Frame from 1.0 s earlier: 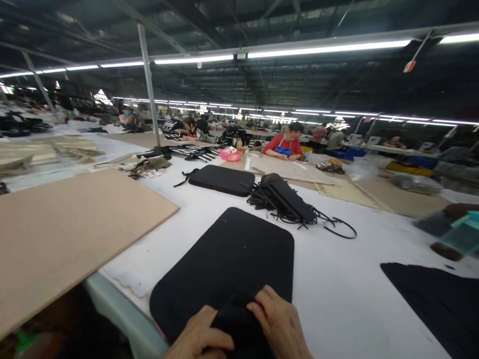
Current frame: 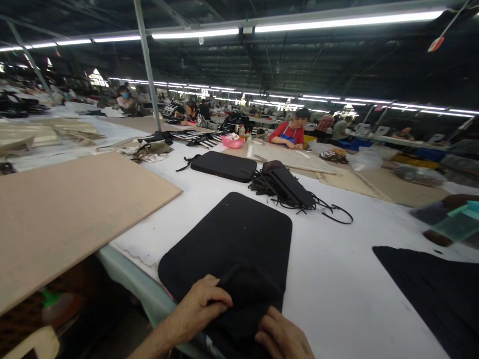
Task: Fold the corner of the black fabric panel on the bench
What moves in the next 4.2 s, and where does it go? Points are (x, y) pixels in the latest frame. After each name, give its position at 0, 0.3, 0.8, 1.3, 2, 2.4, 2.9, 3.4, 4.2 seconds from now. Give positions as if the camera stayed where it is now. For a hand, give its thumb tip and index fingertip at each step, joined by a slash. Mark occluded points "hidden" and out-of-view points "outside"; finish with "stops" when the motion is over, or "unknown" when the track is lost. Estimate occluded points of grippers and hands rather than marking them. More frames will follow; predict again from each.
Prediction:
left hand: (224, 306)/(233, 312) (221, 304)/(233, 309) (230, 308)/(229, 312) (225, 313)/(226, 315) (228, 300)/(220, 310) stops
right hand: (258, 329)/(262, 341) (260, 314)/(262, 332) (257, 302)/(260, 318) (267, 298)/(264, 303) unknown

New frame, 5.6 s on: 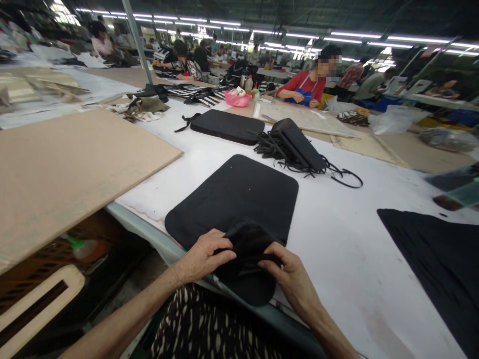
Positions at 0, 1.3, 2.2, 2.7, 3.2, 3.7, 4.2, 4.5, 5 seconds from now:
left hand: (235, 254)/(228, 260) (233, 247)/(221, 259) (230, 257)/(240, 262) (231, 257)/(242, 263) (232, 257)/(242, 262) (231, 256)/(241, 258) (237, 274)/(238, 262) (235, 257)/(235, 261) (235, 250)/(221, 263)
right hand: (264, 261)/(265, 264) (275, 257)/(268, 258) (281, 258)/(275, 256) unknown

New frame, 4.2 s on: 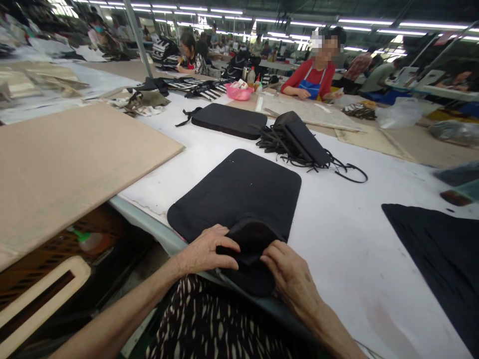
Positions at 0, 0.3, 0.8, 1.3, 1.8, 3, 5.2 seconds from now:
stack of rounded black fabric panels: (239, 213) (238, 213) (238, 213) (239, 213) (240, 211) (240, 212) (231, 204)
left hand: (238, 266)/(240, 255) (237, 250)/(237, 254) (237, 243)/(223, 255) (235, 235)/(222, 248) (228, 223)/(222, 237) (220, 215)/(214, 213) (213, 164)/(216, 162)
right hand: (264, 254)/(264, 263) (277, 253)/(278, 251) (267, 275)/(266, 269) (268, 288)/(265, 292) (271, 280)/(267, 270) (270, 262)/(269, 262) (285, 203)/(286, 211)

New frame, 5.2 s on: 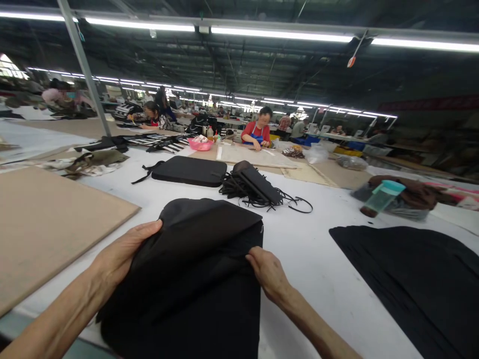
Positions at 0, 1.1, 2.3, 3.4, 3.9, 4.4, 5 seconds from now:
stack of rounded black fabric panels: (191, 277) hidden hidden hidden (201, 269) (202, 278) (205, 282)
irregular black fabric piece: (241, 261) (301, 242) (303, 287) (329, 224) stops
right hand: (250, 255)/(253, 264) (360, 244)/(354, 248) (329, 303)/(326, 282) (280, 246)/(279, 258) (253, 242)/(251, 248) (256, 244)/(253, 248) (265, 306)/(265, 305)

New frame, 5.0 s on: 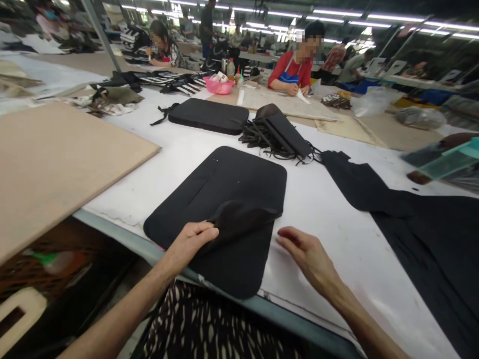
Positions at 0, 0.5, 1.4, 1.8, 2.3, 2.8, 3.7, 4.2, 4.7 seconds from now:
left hand: (219, 231)/(216, 246) (216, 227)/(209, 240) (216, 229)/(203, 245) (217, 236)/(203, 251) (218, 237)/(212, 251) (205, 215)/(205, 216) (213, 230)/(208, 249) (210, 225)/(211, 236) (208, 222)/(212, 230)
right hand: (277, 238)/(277, 238) (252, 266)/(257, 269) (248, 240)/(250, 249) (246, 232)/(250, 241) (252, 217)/(255, 223) (251, 275)/(252, 271) (237, 221)/(245, 230) (267, 228)/(267, 228) (251, 263)/(255, 268)

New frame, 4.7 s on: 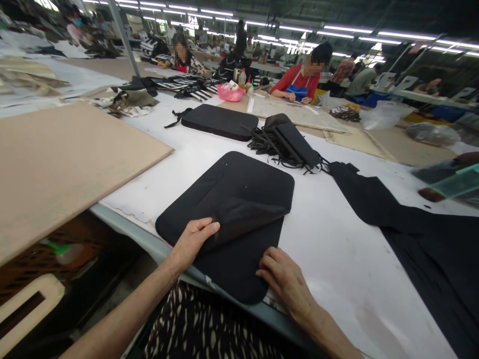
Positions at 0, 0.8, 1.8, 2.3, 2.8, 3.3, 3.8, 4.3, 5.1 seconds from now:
left hand: (220, 224)/(223, 232) (225, 232)/(220, 246) (231, 248)/(226, 257) (231, 248)/(223, 257) (231, 250)/(222, 258) (231, 250)/(222, 258) (229, 239)/(221, 250) (230, 240)/(224, 250) (235, 259)/(222, 261)
right hand: (259, 269)/(262, 274) (256, 250)/(260, 261) (257, 233)/(264, 242) (270, 277)/(266, 278) (263, 249)/(258, 239) (251, 236)/(253, 242) (269, 267)/(267, 269) (262, 268)/(264, 277) (255, 236)/(260, 245)

